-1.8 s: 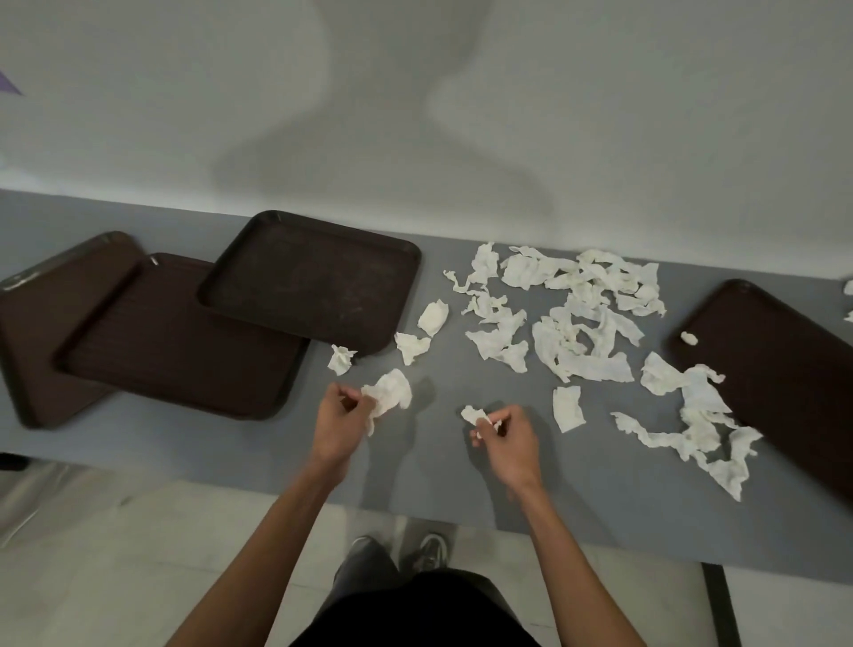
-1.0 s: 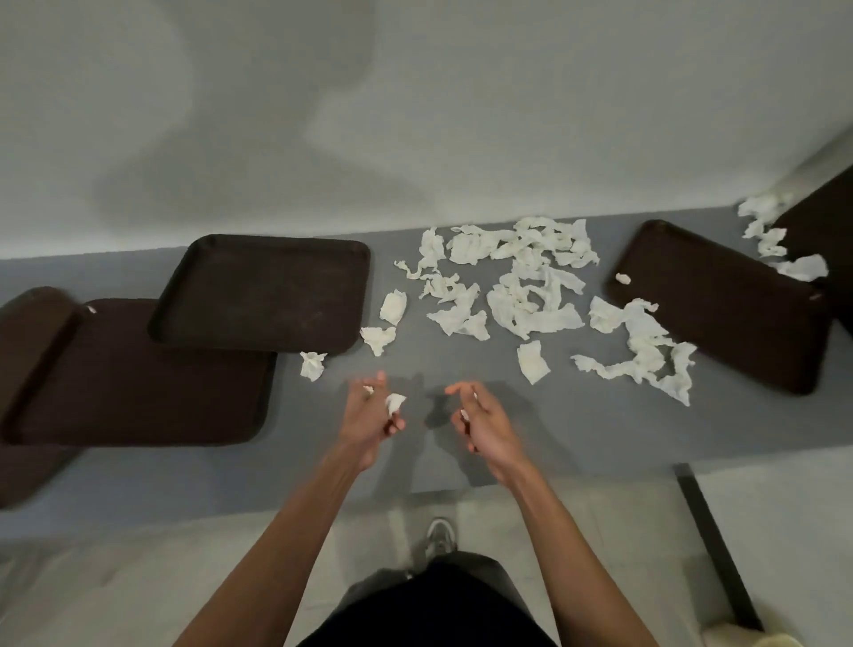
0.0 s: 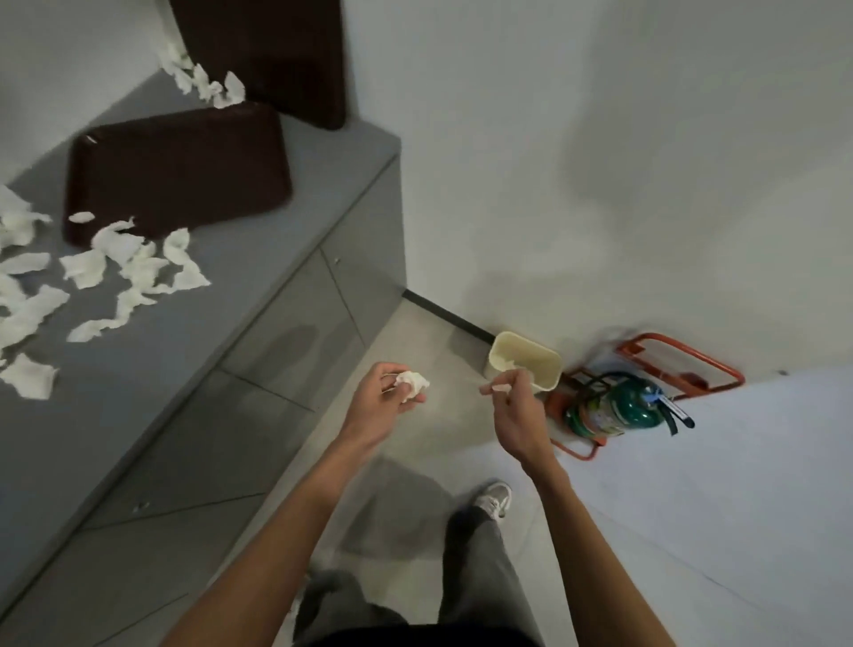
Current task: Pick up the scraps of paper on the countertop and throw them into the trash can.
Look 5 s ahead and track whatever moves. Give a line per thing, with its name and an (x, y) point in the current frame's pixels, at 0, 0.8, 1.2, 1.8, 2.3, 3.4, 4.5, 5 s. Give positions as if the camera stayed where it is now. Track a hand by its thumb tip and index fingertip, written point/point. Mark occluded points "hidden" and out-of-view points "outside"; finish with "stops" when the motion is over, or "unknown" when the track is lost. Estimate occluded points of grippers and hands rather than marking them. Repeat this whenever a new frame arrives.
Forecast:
large white paper scrap: (412, 384) (519, 349) hidden hidden hidden hidden hidden hidden
small white paper scrap: (501, 388) (551, 364) (531, 374) hidden hidden hidden hidden hidden
left hand: (405, 389)/(409, 376) (520, 351)/(519, 343) (514, 368)/(513, 365) (504, 332)/(500, 329) (361, 369)/(339, 345) outside outside outside
right hand: (502, 398)/(499, 387) (552, 367)/(553, 359) (538, 374)/(536, 368) (545, 338)/(543, 322) (454, 361)/(449, 324) outside outside outside

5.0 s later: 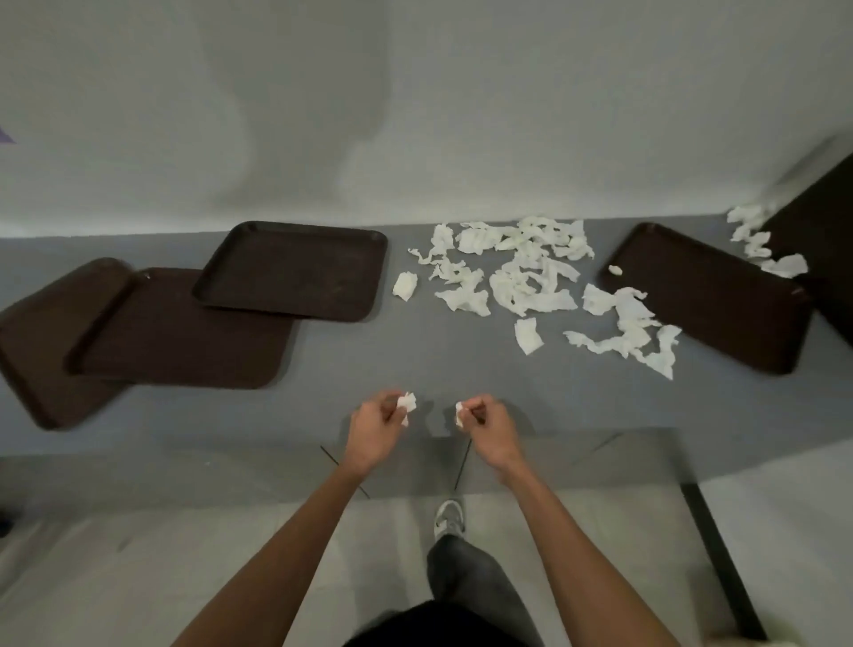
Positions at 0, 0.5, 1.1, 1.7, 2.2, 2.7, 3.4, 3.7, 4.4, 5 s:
small crumpled paper scrap: (407, 404) (653, 565) outside outside hidden hidden hidden hidden hidden hidden
crumpled white paper scrap: (460, 414) (701, 585) outside outside hidden hidden hidden hidden hidden hidden
left hand: (403, 409)/(404, 402) (632, 553)/(637, 549) outside outside outside outside outside (660, 566)/(621, 511) (482, 401)/(475, 384) (488, 300)/(484, 283)
right hand: (459, 416)/(460, 415) (721, 605)/(720, 585) outside outside outside outside outside outside (576, 389)/(576, 364) (543, 351)/(530, 345)

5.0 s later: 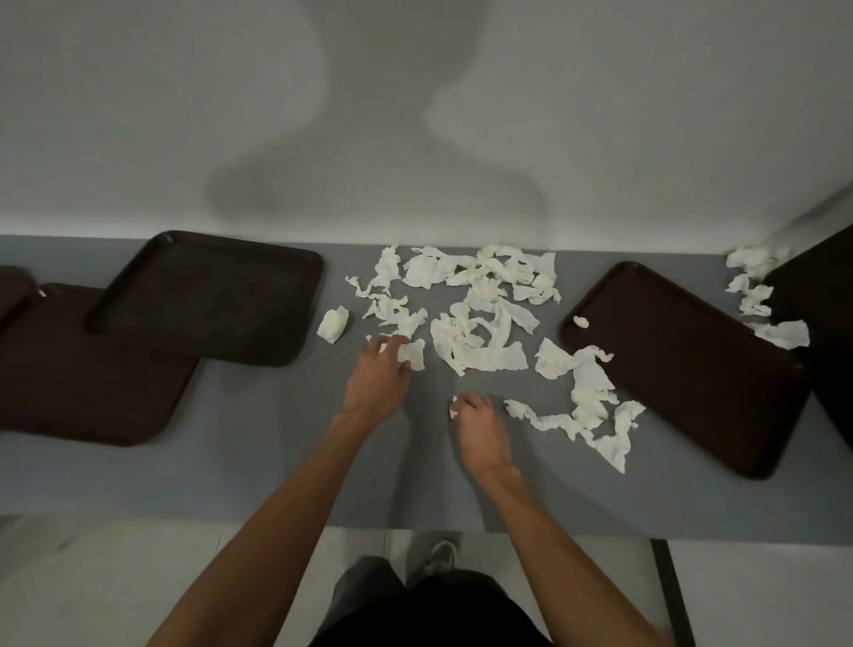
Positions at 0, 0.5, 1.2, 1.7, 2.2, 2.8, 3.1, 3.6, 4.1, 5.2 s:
flat rectangular paper scrap: (454, 407) (454, 431) (538, 556) outside hidden hidden hidden hidden hidden hidden
torn white paper scrap: (409, 354) (405, 418) (460, 491) outside outside outside hidden hidden hidden hidden
left hand: (405, 364)/(406, 341) (397, 434)/(399, 428) (453, 526)/(465, 519) outside outside outside outside outside outside (282, 484)/(290, 462)
right hand: (472, 424)/(460, 412) (467, 446)/(455, 429) (523, 573)/(533, 560) outside outside outside outside outside outside (397, 514)/(408, 476)

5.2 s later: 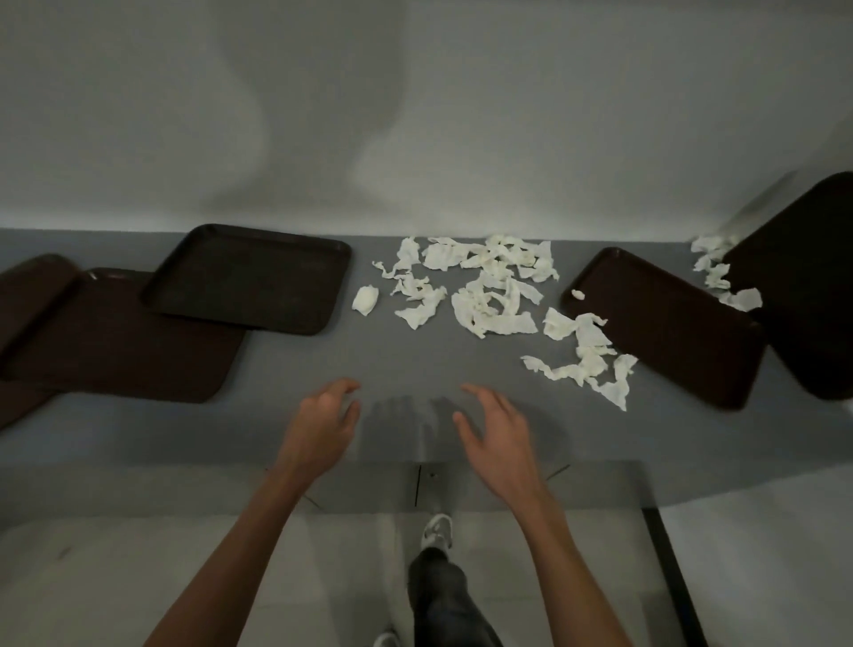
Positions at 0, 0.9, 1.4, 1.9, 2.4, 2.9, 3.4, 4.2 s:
oval folded paper scrap: (365, 300) (375, 317) (362, 352) (409, 388) (620, 512) outside outside hidden
ragged white paper scrap: (421, 310) (414, 305) (426, 353) (467, 416) (715, 619) outside hidden hidden
left hand: (355, 403)/(356, 391) (375, 324)/(376, 325) (365, 358)/(368, 352) (410, 398)/(414, 390) (621, 519)/(628, 514) outside outside outside
right hand: (458, 414)/(463, 388) (424, 309)/(420, 299) (440, 374)/(432, 354) (470, 433)/(467, 418) (727, 635)/(725, 621) outside outside outside

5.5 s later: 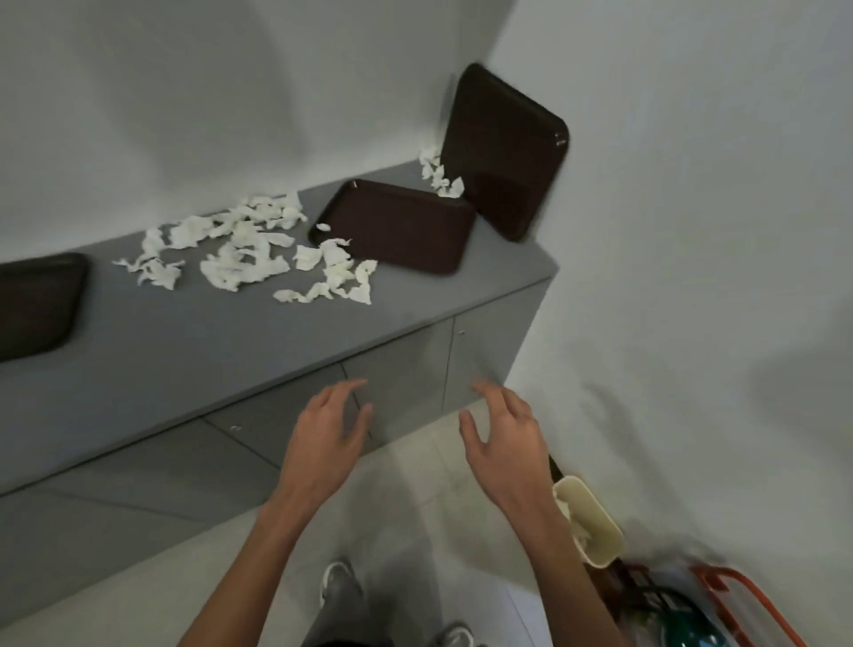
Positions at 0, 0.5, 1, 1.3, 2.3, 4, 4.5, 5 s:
long twisted paper strip: (300, 295) (300, 295) (301, 294) (318, 302) (337, 332) (580, 514) (580, 514) hidden
bent white paper strip: (363, 284) (363, 284) (363, 284) (363, 284) (373, 324) (592, 533) hidden hidden
left hand: (366, 408)/(365, 385) (243, 376)/(247, 361) (315, 290)/(304, 280) (315, 287)/(311, 289) (330, 314)/(321, 314) (583, 500)/(581, 504) (584, 504)/(585, 497) (565, 463)/(566, 438)
right hand: (465, 413)/(474, 386) (325, 356)/(331, 337) (344, 298)/(345, 289) (355, 278)/(360, 264) (374, 319)/(383, 315) (600, 536)/(594, 529) (593, 529)/(594, 521) (607, 483)/(606, 467)

